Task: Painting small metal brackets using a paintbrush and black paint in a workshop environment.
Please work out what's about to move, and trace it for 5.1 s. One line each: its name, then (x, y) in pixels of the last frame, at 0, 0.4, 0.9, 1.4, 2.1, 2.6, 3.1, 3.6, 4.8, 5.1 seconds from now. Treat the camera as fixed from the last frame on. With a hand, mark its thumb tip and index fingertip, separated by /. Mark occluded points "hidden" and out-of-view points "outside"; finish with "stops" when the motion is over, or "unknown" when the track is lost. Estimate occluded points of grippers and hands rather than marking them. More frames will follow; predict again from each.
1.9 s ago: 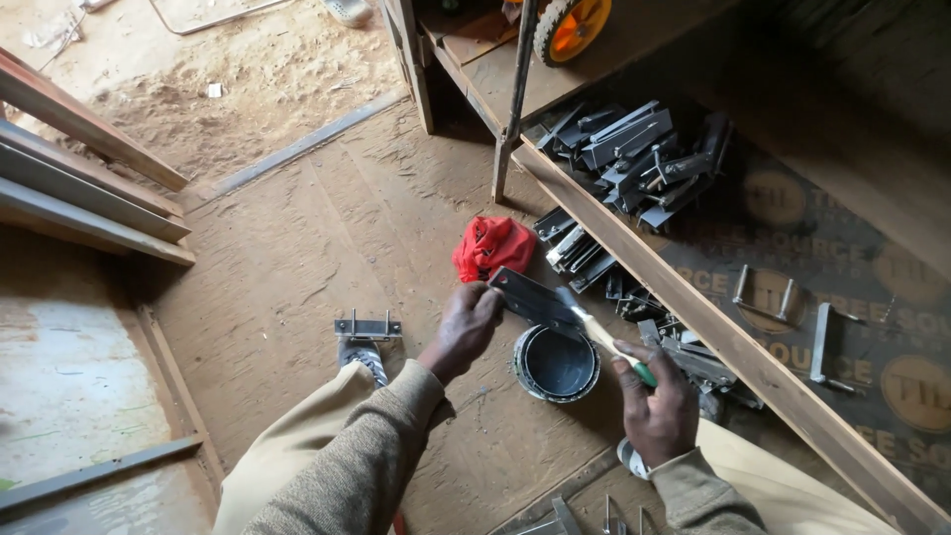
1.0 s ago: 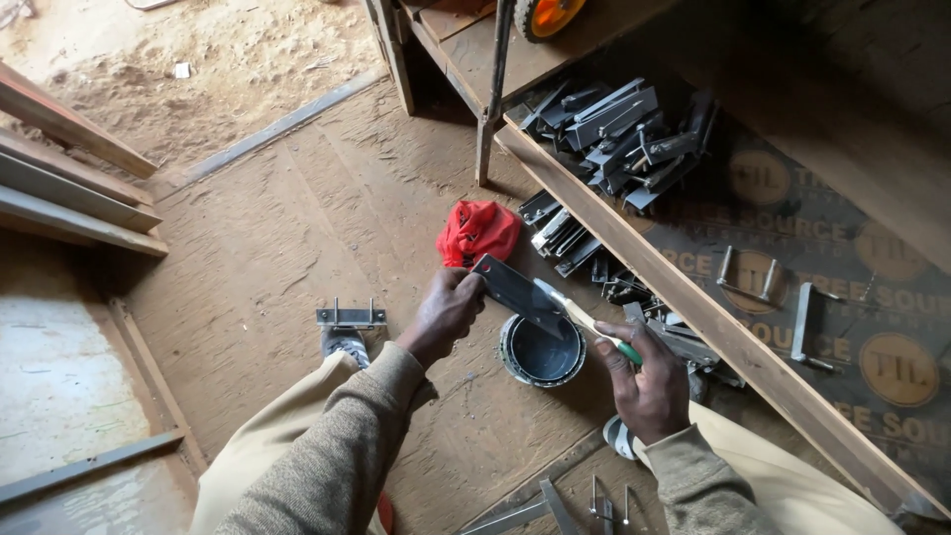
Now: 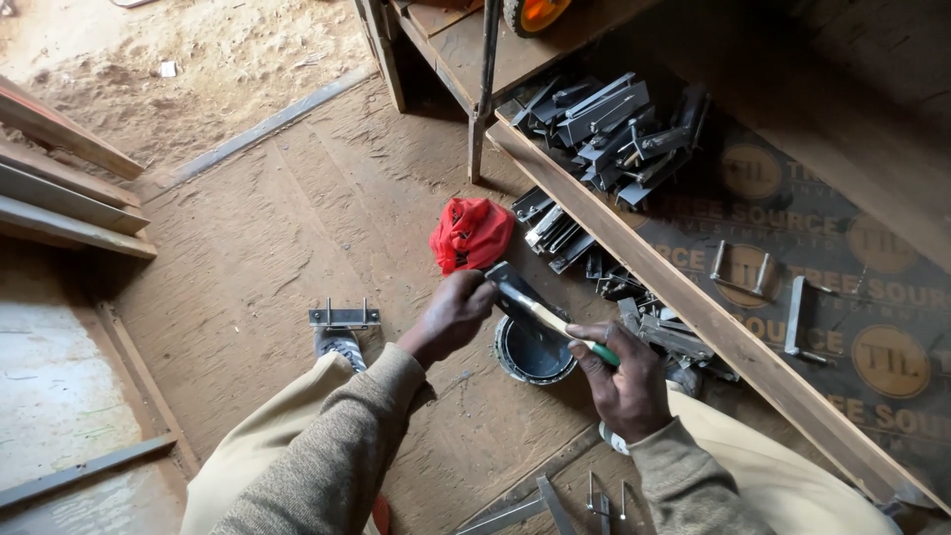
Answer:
dark metal angle bracket with holes: (523, 300) (505, 289) (519, 313) (512, 309) (516, 303) (524, 308) (520, 297) (508, 289) (503, 286) (493, 280)
paintbrush with cream and green handle: (557, 322) (585, 328) (560, 323) (559, 320) (574, 359) (556, 319) (568, 328) (580, 345) stops
left hand: (500, 289)/(500, 304) (471, 277)/(475, 290) (490, 288)/(491, 300) (479, 283)/(478, 295) (484, 277)/(486, 290) (492, 278)/(493, 289) (488, 277)/(490, 288) (471, 274)/(475, 288) (467, 270)/(471, 285) (459, 274)/(464, 287)
right hand: (573, 341)/(570, 330) (593, 335)/(589, 328) (568, 340)/(565, 328) (562, 337)/(564, 325) (584, 382)/(583, 377) (566, 326)/(566, 322) (577, 337)/(577, 336) (592, 349)/(592, 350) (582, 348)/(583, 350) (587, 350)/(592, 347)

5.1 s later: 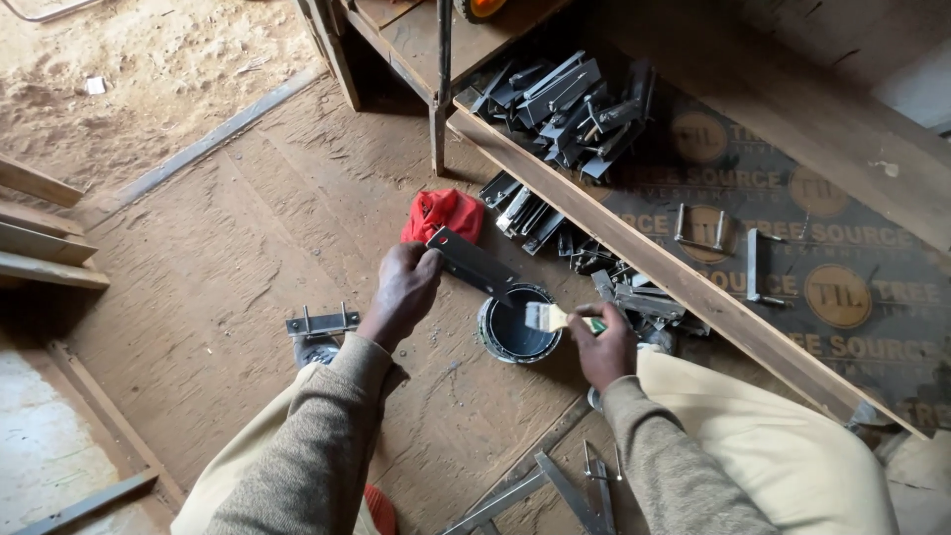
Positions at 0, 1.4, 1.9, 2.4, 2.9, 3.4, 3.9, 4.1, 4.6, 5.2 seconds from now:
paintbrush with cream and green handle: (559, 320) (576, 297) (559, 275) (553, 268) (542, 270) (529, 267) (542, 270) (563, 278) (590, 279) (570, 306)
right hand: (570, 321)/(574, 318) (610, 299)/(605, 310) (591, 272)/(584, 283) (572, 273)/(569, 280) (571, 271)/(565, 279) (544, 273)/(538, 280) (564, 272)/(559, 278) (585, 278)/(578, 285) (600, 290)/(598, 299) (583, 332)/(583, 328)

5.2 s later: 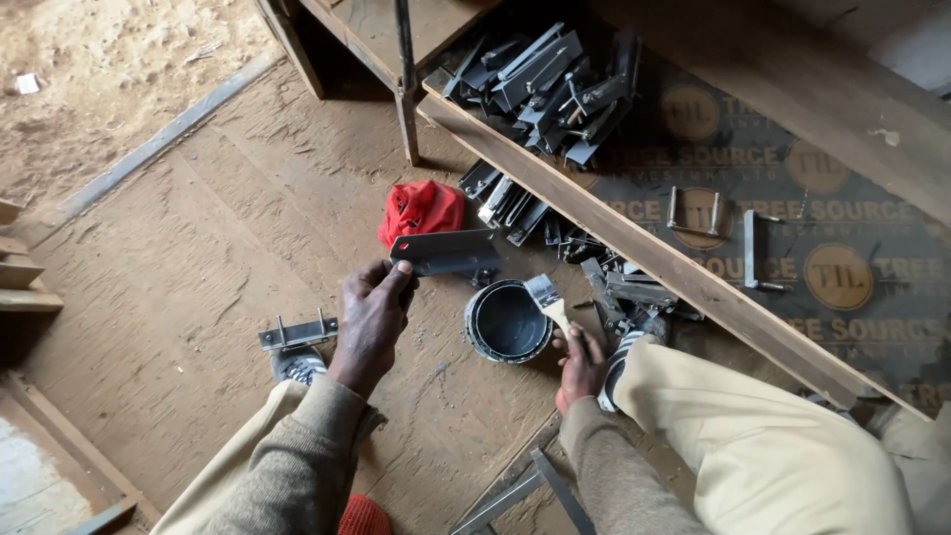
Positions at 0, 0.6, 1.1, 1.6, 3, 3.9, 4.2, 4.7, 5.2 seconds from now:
dark metal angle bracket with holes: (446, 253) (464, 256) (481, 261) (517, 310) (501, 334) (497, 334) (502, 333) (538, 247) (567, 229)
long metal strip with two bolts: (749, 248) (749, 248) (750, 246) (633, 245) (535, 325) (518, 319) (528, 318) (559, 222) (593, 195)
short metal strip with two bolts: (692, 227) (692, 227) (692, 227) (692, 227) (692, 227) (692, 227) (692, 227) (689, 234) (678, 212)
left hand: (407, 261)/(415, 280) (424, 262)/(433, 282) (446, 266)/(444, 281) (469, 289)/(467, 295) (456, 297)/(450, 315) (465, 292)/(463, 309) (468, 290)/(468, 310) (485, 249)/(490, 253) (505, 227)/(513, 236)
right hand: (571, 328)/(572, 323) (632, 298)/(638, 311) (754, 262)/(755, 254) (636, 270)/(631, 251) (555, 326)/(546, 293) (507, 353)/(519, 324) (520, 334)/(519, 320) (709, 218)/(706, 249) (707, 201)/(713, 206)

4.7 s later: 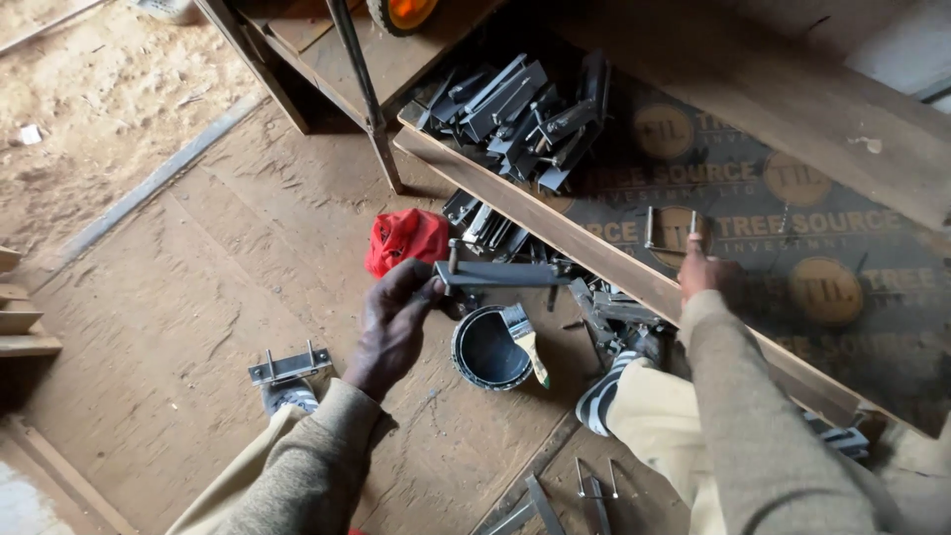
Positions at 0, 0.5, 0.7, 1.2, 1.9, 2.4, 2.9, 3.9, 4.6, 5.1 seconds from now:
dark metal angle bracket with holes: (502, 275) (521, 260) (507, 277) (466, 247) (502, 267) (500, 260) (509, 258) (505, 258) (505, 262) (492, 295)
long metal strip with two bolts: (508, 256) (524, 234) (515, 253) (469, 207) (502, 224) (500, 219) (512, 221) (509, 222) (509, 226) (507, 267)
short metal strip with two bolts: (670, 247) (658, 226) (603, 187) (602, 205) hidden hidden hidden hidden (491, 267) (477, 314)
left hand: (450, 280)/(456, 283) (458, 261)/(468, 269) (439, 262)/(450, 270) (397, 244)/(406, 248) (423, 253)/(432, 264) (421, 250)/(428, 262) (431, 249)/(437, 264) (425, 247)/(433, 259) (434, 252)/(441, 265) (433, 248)/(440, 261)
right hand: (689, 230)/(691, 261) (687, 213)/(694, 218) (658, 213)/(680, 204) (617, 216)/(616, 205) (557, 289)/(546, 285) (548, 283)/(548, 261) (552, 285)/(554, 262) (550, 289)/(545, 278) (545, 296)/(546, 263) (546, 303)/(522, 272)

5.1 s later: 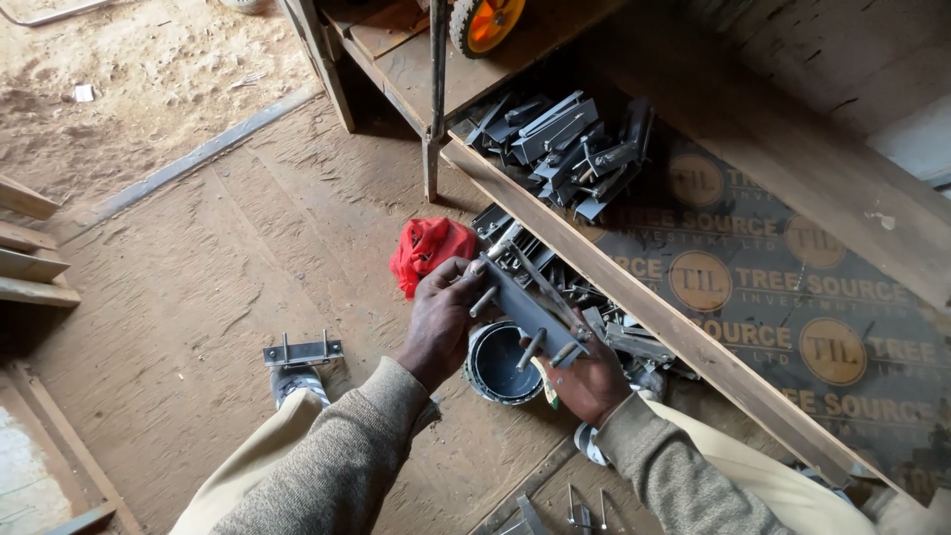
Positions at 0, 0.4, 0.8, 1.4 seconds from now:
dark metal angle bracket with holes: (528, 309) (510, 298) (522, 283) (555, 292)
long metal strip with two bolts: (545, 285) (522, 280) (532, 264) (565, 279)
short metal strip with two bolts: (508, 325) (509, 305) (528, 288) (561, 300)
left hand: (483, 257)/(488, 270) (470, 255)/(474, 266) (478, 251)/(481, 262) (505, 268)/(506, 281)
right hand: (575, 325)/(552, 293) (629, 326)/(615, 324) (638, 319)/(628, 319) (579, 320)/(587, 319)

